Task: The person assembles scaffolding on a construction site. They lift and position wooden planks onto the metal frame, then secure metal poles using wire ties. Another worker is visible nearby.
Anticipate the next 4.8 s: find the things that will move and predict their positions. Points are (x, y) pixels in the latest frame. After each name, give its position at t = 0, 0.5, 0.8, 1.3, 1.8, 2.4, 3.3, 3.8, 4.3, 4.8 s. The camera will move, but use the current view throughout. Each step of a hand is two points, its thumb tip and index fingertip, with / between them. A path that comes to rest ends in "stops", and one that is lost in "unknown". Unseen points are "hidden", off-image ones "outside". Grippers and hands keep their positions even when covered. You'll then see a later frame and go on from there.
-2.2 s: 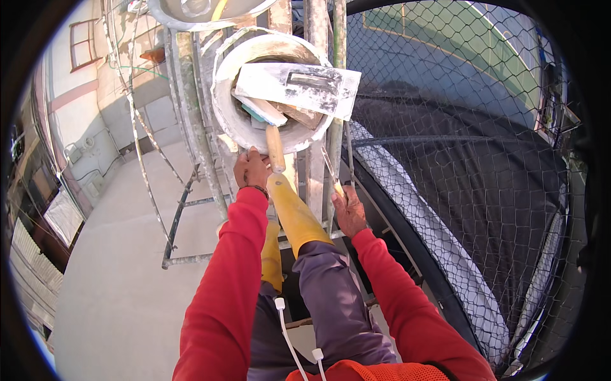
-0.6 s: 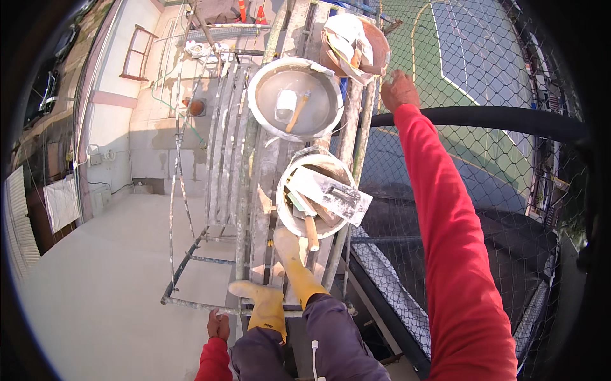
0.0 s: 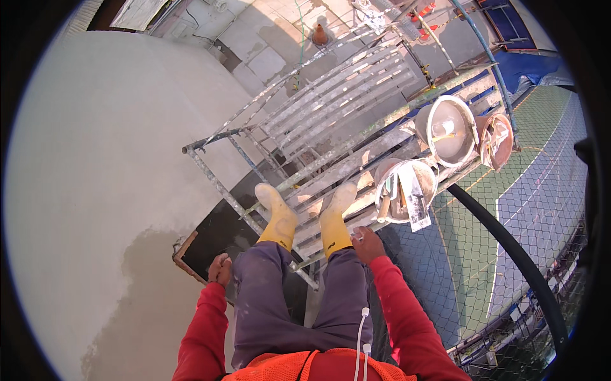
left hand: (228, 259)/(225, 253) (221, 246)/(220, 241) (220, 221)/(217, 217) (212, 173)/(199, 165) (215, 178)/(200, 177) (205, 167)/(197, 169) (208, 166)/(198, 167) (209, 167)/(201, 170) (208, 163)/(199, 164) (245, 122)/(240, 117)
right hand: (354, 238)/(357, 230) (351, 216)/(358, 210) (347, 183)/(356, 173) (354, 142)/(375, 147) (353, 144)/(375, 147) (354, 153)/(378, 150) (349, 164)/(355, 168) (345, 161)/(366, 163) (338, 157)/(357, 160) (330, 156)/(350, 160)

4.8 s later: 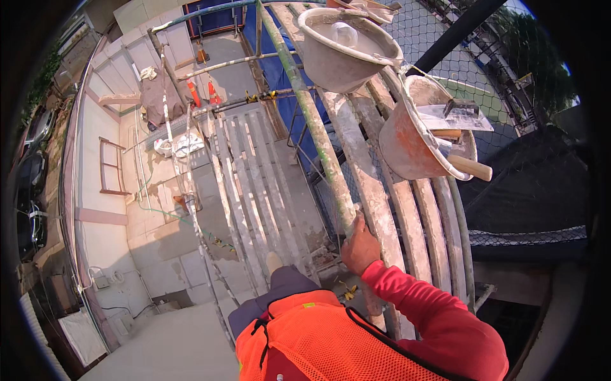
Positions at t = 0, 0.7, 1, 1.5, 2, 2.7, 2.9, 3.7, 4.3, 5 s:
white bucket of plastering tools: (428, 131) (428, 131) (428, 131) (440, 135) (461, 159) (307, 356) (273, 342) (297, 295) (297, 299) (295, 291)
left hand: (250, 341)/(241, 343) (322, 106)/(320, 99) (394, 74)/(391, 78) (471, 74)/(473, 80) (547, 121)/(539, 139) outside outside (282, 143)/(281, 140) (247, 152)/(250, 146) (249, 53)/(251, 55)
right hand: (348, 243)/(363, 213) (339, 242)/(351, 219) (340, 233)/(350, 225) (338, 240)/(352, 233) (360, 233)/(387, 238) outside outside (293, 289)/(293, 292) (289, 290)/(294, 294) (349, 192)/(355, 188)

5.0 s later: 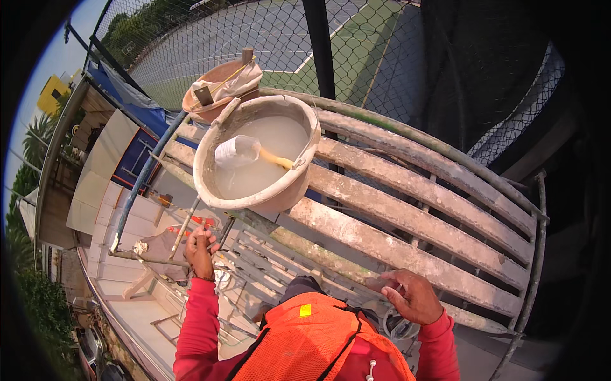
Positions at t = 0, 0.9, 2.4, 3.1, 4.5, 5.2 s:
white water bucket with brush and cup: (258, 155) (248, 152) outside (372, 339) (365, 328) (365, 328)
left hand: (199, 231)/(202, 227) (210, 185)/(217, 168) (379, 361)/(393, 360) (352, 304)/(356, 297) (383, 303)/(408, 297) (382, 301)/(409, 297)
right hand: (387, 292)/(388, 277) (214, 72)/(229, 80) outside (373, 349)/(367, 351) (348, 330)/(350, 334) (349, 330)/(351, 333)

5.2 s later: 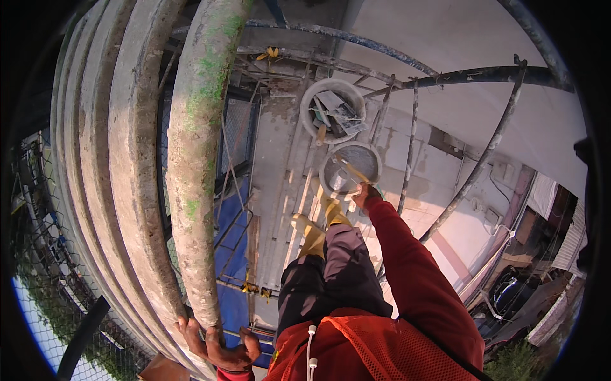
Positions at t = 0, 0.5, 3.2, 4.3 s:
orange bucket with cloth and tools: (164, 370) (164, 370) hidden (288, 308)
left hand: (236, 334)/(209, 329) (247, 323)/(222, 315) unknown
right hand: (352, 196)/(358, 187) (342, 204)/(344, 192) (157, 328)/(125, 328) (242, 343)/(209, 339)

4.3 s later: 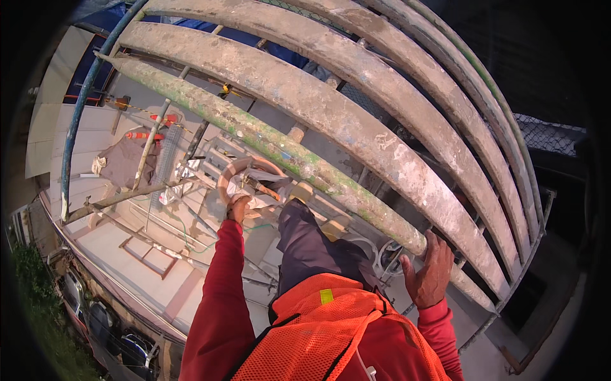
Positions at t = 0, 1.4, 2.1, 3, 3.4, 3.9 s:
orange bucket with cloth and tools: (252, 187) (269, 184) stops
slatted scaffold platform with green rails: (368, 100) (368, 100) (368, 100) (417, 128) (417, 113) (461, 207)
left hand: (246, 197)/(246, 198) (188, 130)/(176, 125) (290, 107)/(268, 87) (248, 116)/(259, 116) (248, 111)/(254, 125) (217, 78)/(231, 73)
right hand: (406, 259)/(431, 231) (430, 272)/(450, 263) (465, 271)/(474, 267) (441, 270)/(456, 256) (449, 272)/(459, 258) (457, 273)/(478, 276)

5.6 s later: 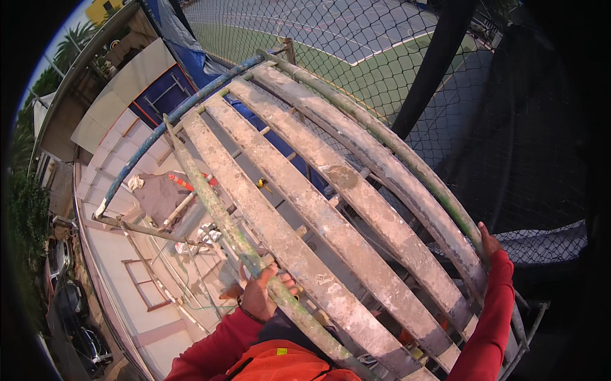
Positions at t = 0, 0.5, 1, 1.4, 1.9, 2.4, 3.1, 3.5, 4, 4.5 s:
slatted scaffold platform with green rails: (325, 214) (330, 205) (348, 206) (413, 255) (443, 271) (462, 305) (434, 279) (417, 288) (412, 287) (410, 297)
left hand: (274, 269)/(276, 273) (279, 271)/(282, 275) (286, 260)/(291, 265) (285, 231)/(305, 227) (306, 208)/(324, 203) (278, 189)/(298, 180) (264, 210)/(279, 191) (270, 202)/(275, 187) (327, 213)/(315, 195) (355, 217)/(345, 203)
right hand: (481, 222)/(481, 242) (488, 224)/(491, 241) (514, 233)/(516, 232) (518, 270)/(545, 246) (529, 269)/(549, 272) (518, 355)/(531, 353) (474, 301)/(487, 290) (446, 317)/(453, 310) (434, 321)/(439, 317) (417, 321)/(422, 319)

